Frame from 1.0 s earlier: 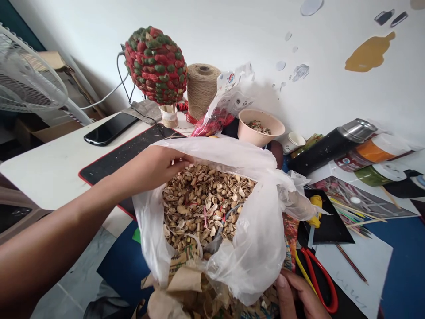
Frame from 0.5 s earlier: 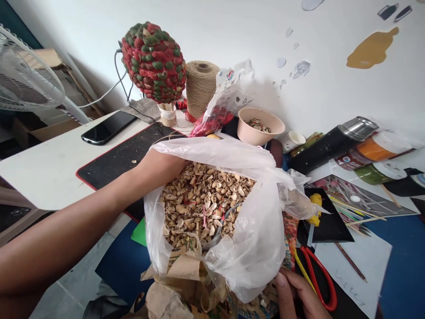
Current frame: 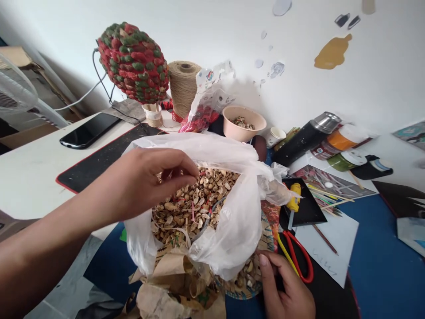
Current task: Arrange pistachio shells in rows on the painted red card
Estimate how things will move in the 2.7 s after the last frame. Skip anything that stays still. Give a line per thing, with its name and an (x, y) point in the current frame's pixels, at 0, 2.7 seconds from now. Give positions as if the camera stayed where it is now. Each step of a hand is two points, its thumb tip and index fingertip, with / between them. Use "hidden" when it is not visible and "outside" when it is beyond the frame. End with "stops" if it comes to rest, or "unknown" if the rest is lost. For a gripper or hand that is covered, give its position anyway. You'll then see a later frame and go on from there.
left hand: (193, 176)/(194, 179) (172, 171)/(172, 175)

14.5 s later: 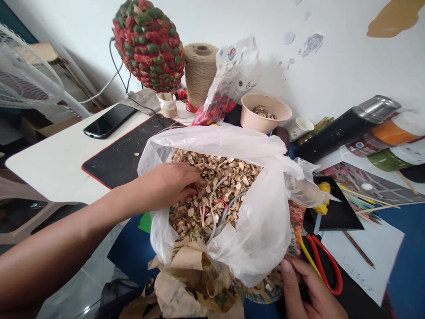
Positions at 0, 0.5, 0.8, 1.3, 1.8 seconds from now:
left hand: (193, 188)/(195, 193) (194, 189)/(196, 193) (194, 189)/(198, 191) (207, 190)/(207, 186) (308, 258)/(319, 229)

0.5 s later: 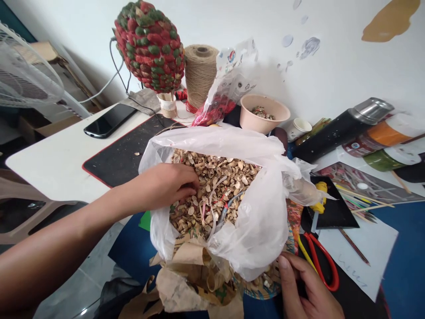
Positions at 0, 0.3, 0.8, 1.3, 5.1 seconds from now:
left hand: (194, 188)/(196, 192) (194, 188)/(198, 191) (207, 189)/(207, 185) (303, 252)/(314, 225) (225, 181)/(217, 176)

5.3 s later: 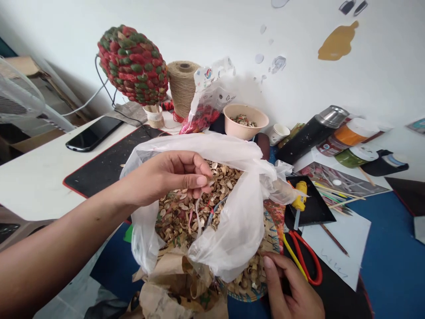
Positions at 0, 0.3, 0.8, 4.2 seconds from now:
pistachio shell: (210, 182) (274, 246) hidden hidden
left hand: (219, 190)/(207, 181) (270, 245)/(273, 249) (200, 198)/(203, 204) (209, 204)/(226, 195)

